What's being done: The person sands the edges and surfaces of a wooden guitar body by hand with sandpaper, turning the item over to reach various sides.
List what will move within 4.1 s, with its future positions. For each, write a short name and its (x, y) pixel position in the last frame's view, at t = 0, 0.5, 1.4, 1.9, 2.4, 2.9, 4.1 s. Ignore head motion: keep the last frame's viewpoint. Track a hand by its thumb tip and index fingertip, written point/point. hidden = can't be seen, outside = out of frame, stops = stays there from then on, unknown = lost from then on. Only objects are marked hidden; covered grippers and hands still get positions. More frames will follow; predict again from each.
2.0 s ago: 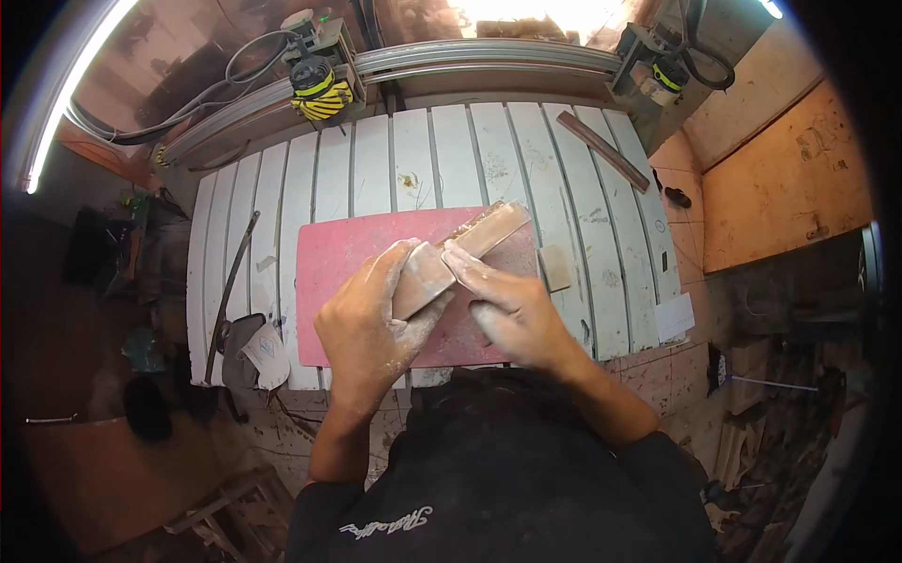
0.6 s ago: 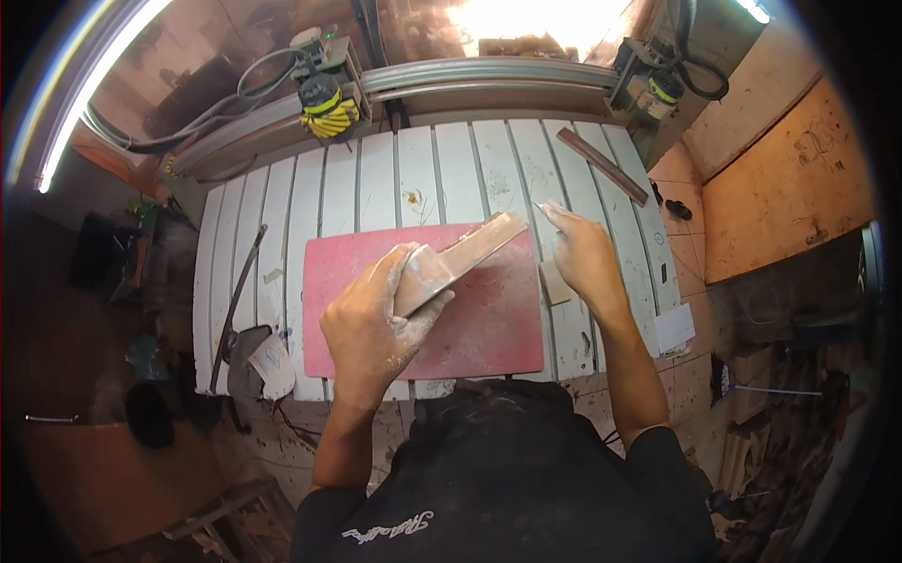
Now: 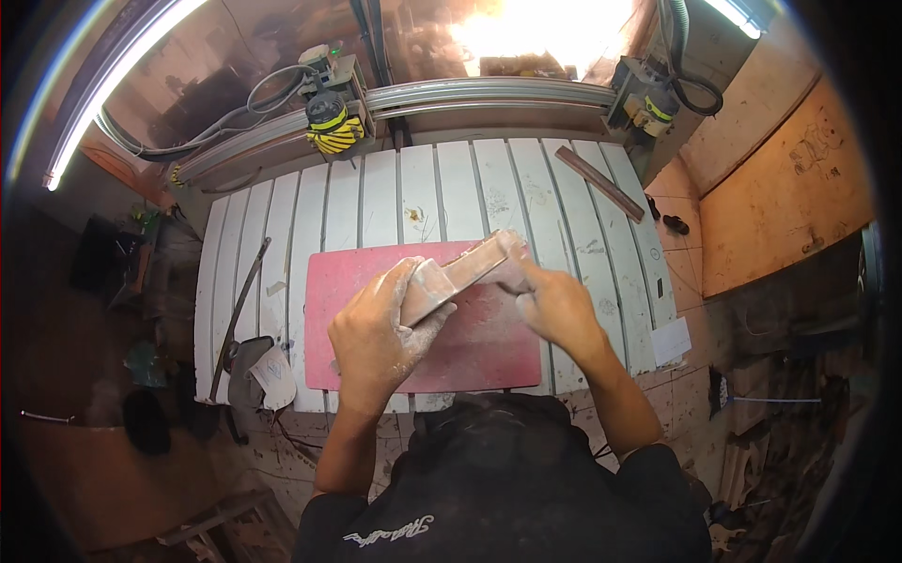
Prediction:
wooden guitar body: (451, 280) (428, 268) (389, 267) (376, 285) (348, 288) (376, 272) (389, 284)
worn pale folded sandpaper: (510, 253) (562, 240) (422, 173) (386, 194) (316, 216) (397, 159) (378, 201)
left hand: (447, 309)/(414, 264) (402, 284)/(361, 240) (375, 273)/(323, 232) (354, 284)/(300, 271) (336, 264)/(285, 263) (340, 257)/(296, 247) (374, 275)/(324, 266)
right hand: (528, 301)/(511, 245) (568, 269)/(555, 237) (450, 242)/(406, 190) (415, 253)/(372, 202) (373, 288)/(319, 230) (415, 232)/(384, 180) (412, 255)/(369, 223)

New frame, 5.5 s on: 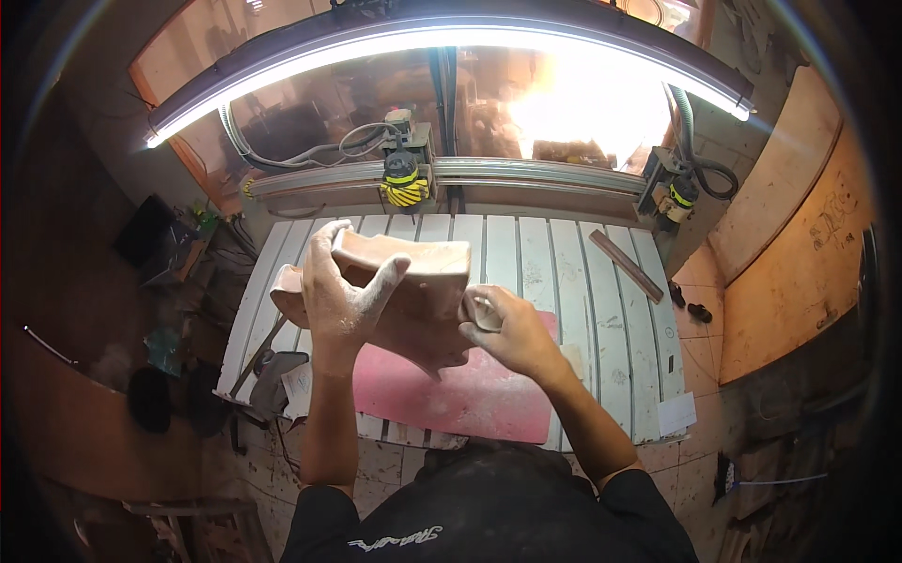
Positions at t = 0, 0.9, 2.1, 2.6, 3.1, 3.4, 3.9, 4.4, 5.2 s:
wooden guitar body: (402, 298) (393, 302) (453, 301) (453, 304) (458, 300) (450, 299) (450, 300) (434, 306) (460, 301)
worn pale folded sandpaper: (481, 310) (479, 334) (540, 242) (531, 240) (557, 236) (544, 236) stops
left hand: (409, 263)/(354, 229) (333, 245)/(339, 242) (500, 279)/(467, 250) (495, 276)/(462, 247) (505, 274)/(473, 246) (497, 271)/(463, 243) (502, 273)/(467, 244) (490, 276)/(454, 251) (481, 273)/(450, 244)
right hand: (466, 328)/(469, 292) (464, 346)/(470, 313) (558, 281)/(540, 241) (555, 264)/(537, 230) (569, 268)/(553, 244) (562, 264)/(545, 244) (557, 272)/(543, 249) (556, 282)/(537, 258) (568, 259)/(542, 233)

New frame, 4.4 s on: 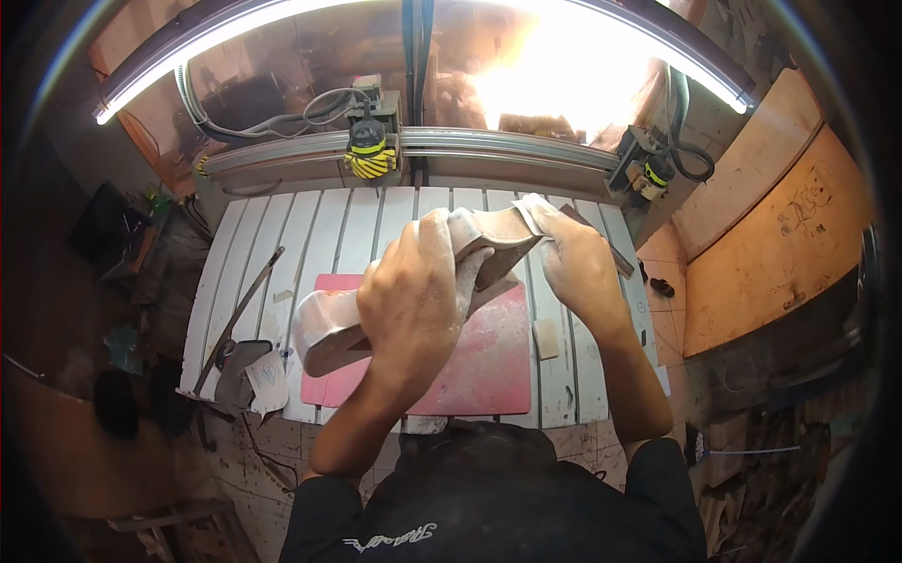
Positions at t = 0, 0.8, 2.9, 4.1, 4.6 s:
wooden guitar body: (420, 289) (448, 281) (345, 277) (434, 326) (433, 334)
worn pale folded sandpaper: (530, 214) (532, 211) (453, 334) (554, 362) (528, 354)
left hand: (481, 253)/(441, 227) (471, 250)/(436, 219) (322, 291)/(282, 247) (441, 322)/(421, 315) (459, 345)/(436, 336)
right hand: (545, 259)/(525, 234) (554, 236)/(526, 209) (450, 355)/(442, 336) (552, 354)/(549, 358) (518, 358)/(525, 345)

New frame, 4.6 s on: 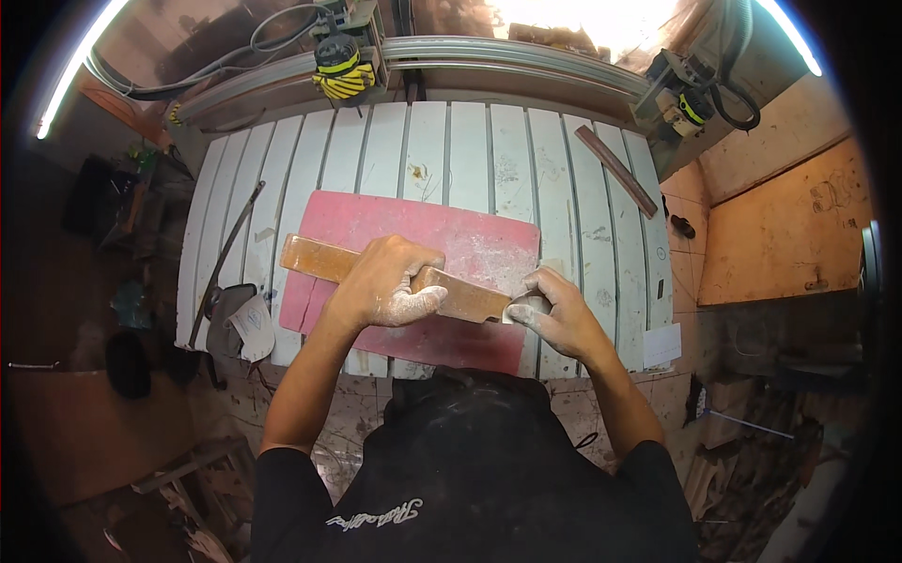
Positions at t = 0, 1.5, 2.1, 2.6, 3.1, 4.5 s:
wooden guitar body: (406, 284) (394, 197) (386, 210) (372, 222) (376, 225) (393, 309)
worn pale folded sandpaper: (524, 307) (458, 259) (462, 258) (491, 267) (446, 250) (535, 272)
left hand: (436, 299)/(411, 285) (429, 274)/(404, 273) (426, 271)/(404, 273) (419, 271)/(394, 272) (410, 263)/(383, 266) (435, 369)/(401, 347)
right hand: (512, 310)/(522, 296) (451, 292)/(477, 267) (455, 284)/(465, 249) (467, 292)/(475, 251) (441, 279)/(451, 241) (476, 284)/(465, 282)

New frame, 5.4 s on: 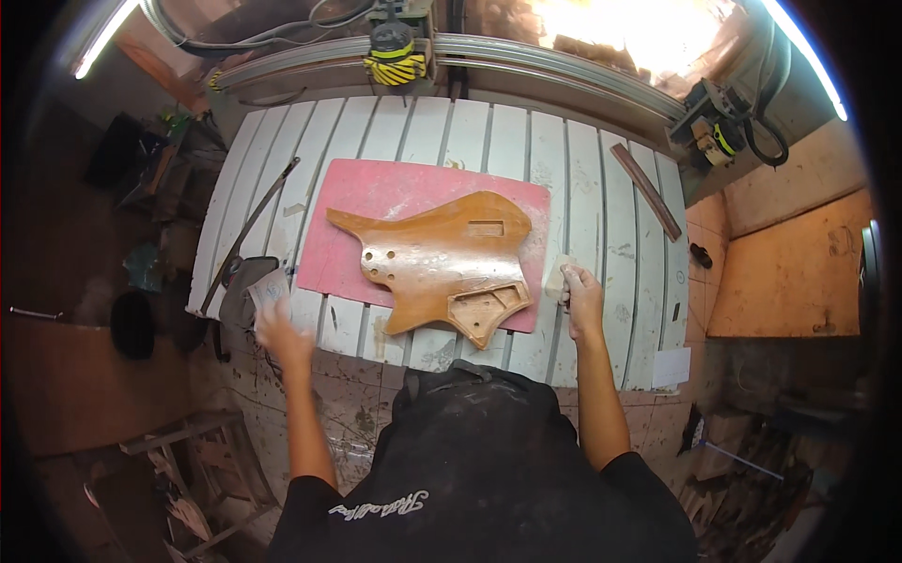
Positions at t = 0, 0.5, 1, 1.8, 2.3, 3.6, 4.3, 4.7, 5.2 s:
red sandpaper sheet with white backing: (269, 293) (351, 355) (434, 356) (469, 316) (466, 300) (425, 320) (416, 317) (406, 308) (434, 345)
left hand: (303, 325)/(287, 303) (336, 351)/(337, 344) (373, 327)/(371, 300) (437, 310)/(432, 305) (420, 272)/(427, 279) (419, 309)/(419, 290) (410, 298)/(414, 288) (386, 276)/(393, 267) (446, 317)/(434, 301)
right hand: (562, 268)/(558, 270) (470, 320)/(471, 293) (461, 339)/(460, 327) (494, 306)/(479, 308) (500, 272)/(502, 289) (466, 292)/(457, 287) (469, 271)/(460, 292) (468, 320)/(470, 342) (477, 308)/(472, 281)

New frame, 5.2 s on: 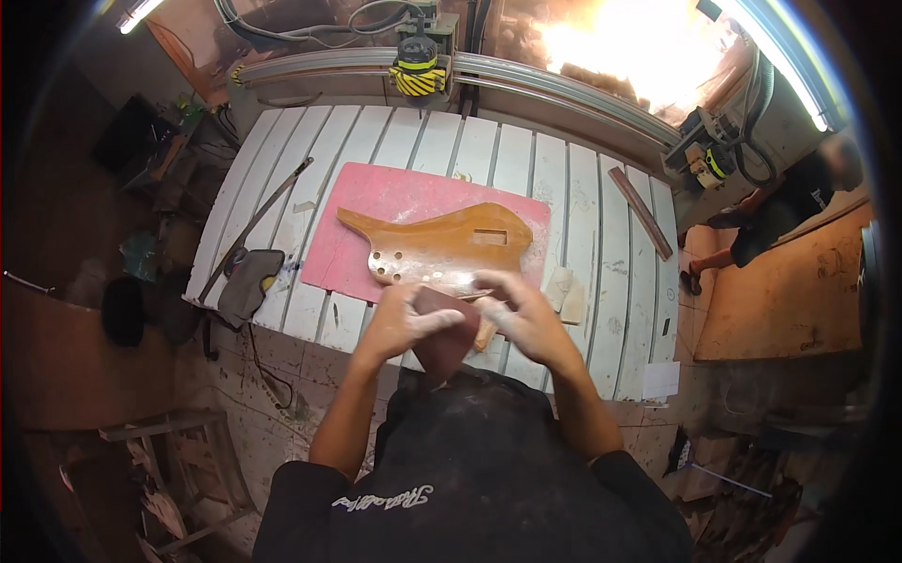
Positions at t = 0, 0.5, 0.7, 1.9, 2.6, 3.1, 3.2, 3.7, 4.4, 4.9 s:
wooden guitar body: (445, 253) (445, 253) (445, 253) (445, 253) (445, 253) (445, 253) (445, 253) (460, 258) (492, 233) (508, 228)
red sandpaper sheet with white backing: (444, 335) (454, 331) (451, 335) (429, 320) (441, 318) (324, 306) (328, 302) (348, 287) stops
small torn red sandpaper piece: hidden hidden hidden hidden (489, 282) (582, 260) (588, 281) (550, 325) (555, 310) (571, 266)
left hand: (455, 311)/(443, 297) (456, 297)/(459, 292) (459, 296)/(460, 290) (454, 283)/(447, 279) (474, 283)/(470, 280) (321, 276)/(318, 273) (320, 281)/(309, 274) (464, 357)/(475, 333) (469, 280)/(469, 253) (494, 257)/(482, 227)
right hand: (485, 304)/(481, 280) (483, 278)/(479, 269) (476, 286)/(475, 286) (462, 272)/(461, 281) (472, 241)/(473, 258) (593, 233)/(586, 242) (598, 254)/(590, 260) (559, 298)/(558, 301) (561, 289)/(557, 284) (565, 271)/(568, 256)

